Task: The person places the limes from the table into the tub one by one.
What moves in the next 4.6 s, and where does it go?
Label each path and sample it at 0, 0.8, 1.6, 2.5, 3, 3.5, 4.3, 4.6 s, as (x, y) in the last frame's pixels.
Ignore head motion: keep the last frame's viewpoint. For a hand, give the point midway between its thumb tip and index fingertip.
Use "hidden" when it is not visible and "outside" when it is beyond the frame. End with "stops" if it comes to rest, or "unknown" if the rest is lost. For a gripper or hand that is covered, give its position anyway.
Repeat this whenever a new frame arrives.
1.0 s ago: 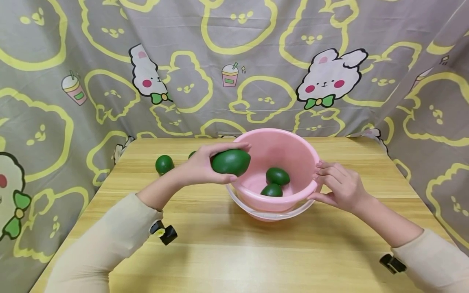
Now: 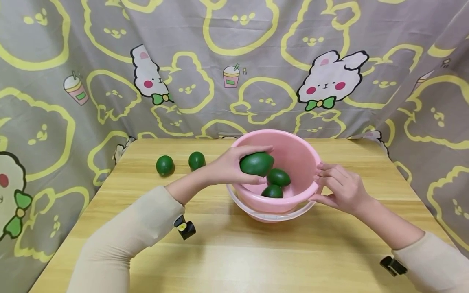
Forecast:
green lime: (256, 164) (250, 180) stops
left hand: (269, 164) (259, 150) (242, 135) (221, 126) (212, 125) (207, 124) (203, 129) (202, 130)

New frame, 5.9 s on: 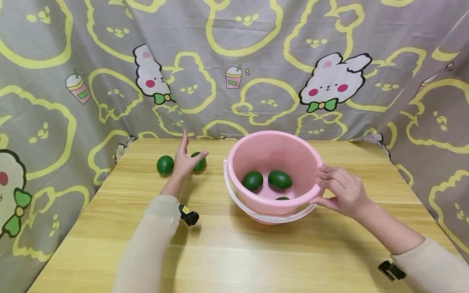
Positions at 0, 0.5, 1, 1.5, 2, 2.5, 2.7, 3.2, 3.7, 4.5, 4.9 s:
green lime: (199, 162) (199, 162) (199, 162) (199, 162) (201, 160) (198, 160) (197, 160) (196, 156) (197, 152) (205, 146) (205, 142)
left hand: (195, 140) (196, 146) (195, 151) (200, 154) (203, 155) (199, 155) (198, 155) (198, 151) (200, 148) (211, 143) (211, 139)

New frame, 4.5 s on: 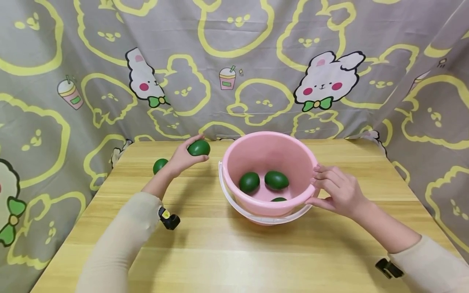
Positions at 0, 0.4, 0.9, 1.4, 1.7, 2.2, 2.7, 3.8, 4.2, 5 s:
green lime: (199, 149) (198, 145) (206, 145) (216, 148) (229, 152) (247, 162) (261, 179) hidden hidden hidden
left hand: (205, 145) (205, 141) (216, 144) (228, 147) (240, 152) (259, 164) (264, 155) (237, 134) (220, 132) (197, 130)

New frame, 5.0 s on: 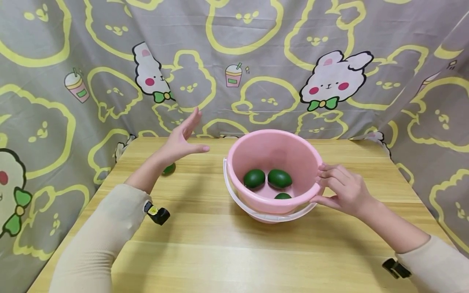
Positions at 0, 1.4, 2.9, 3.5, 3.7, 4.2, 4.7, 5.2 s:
green lime: (169, 168) (169, 168) (166, 162) (167, 159) (169, 158) (175, 155) (178, 149) (182, 149)
left hand: (204, 127) (172, 133) (167, 156) (167, 156) (170, 155) (177, 151) (181, 145) (187, 145)

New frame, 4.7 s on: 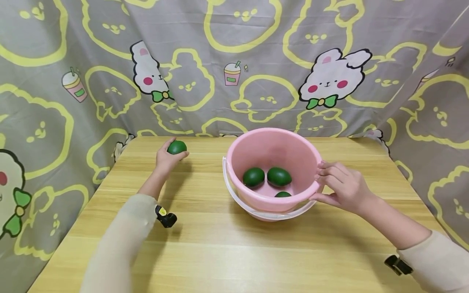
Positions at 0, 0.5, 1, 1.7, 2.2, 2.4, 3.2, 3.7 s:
green lime: (177, 148) (181, 148) (190, 150) (200, 149) (208, 143) (218, 144) (256, 157) (256, 179)
left hand: (180, 144) (186, 144) (197, 147) (209, 146) (219, 140) (229, 142) (269, 161) (272, 152)

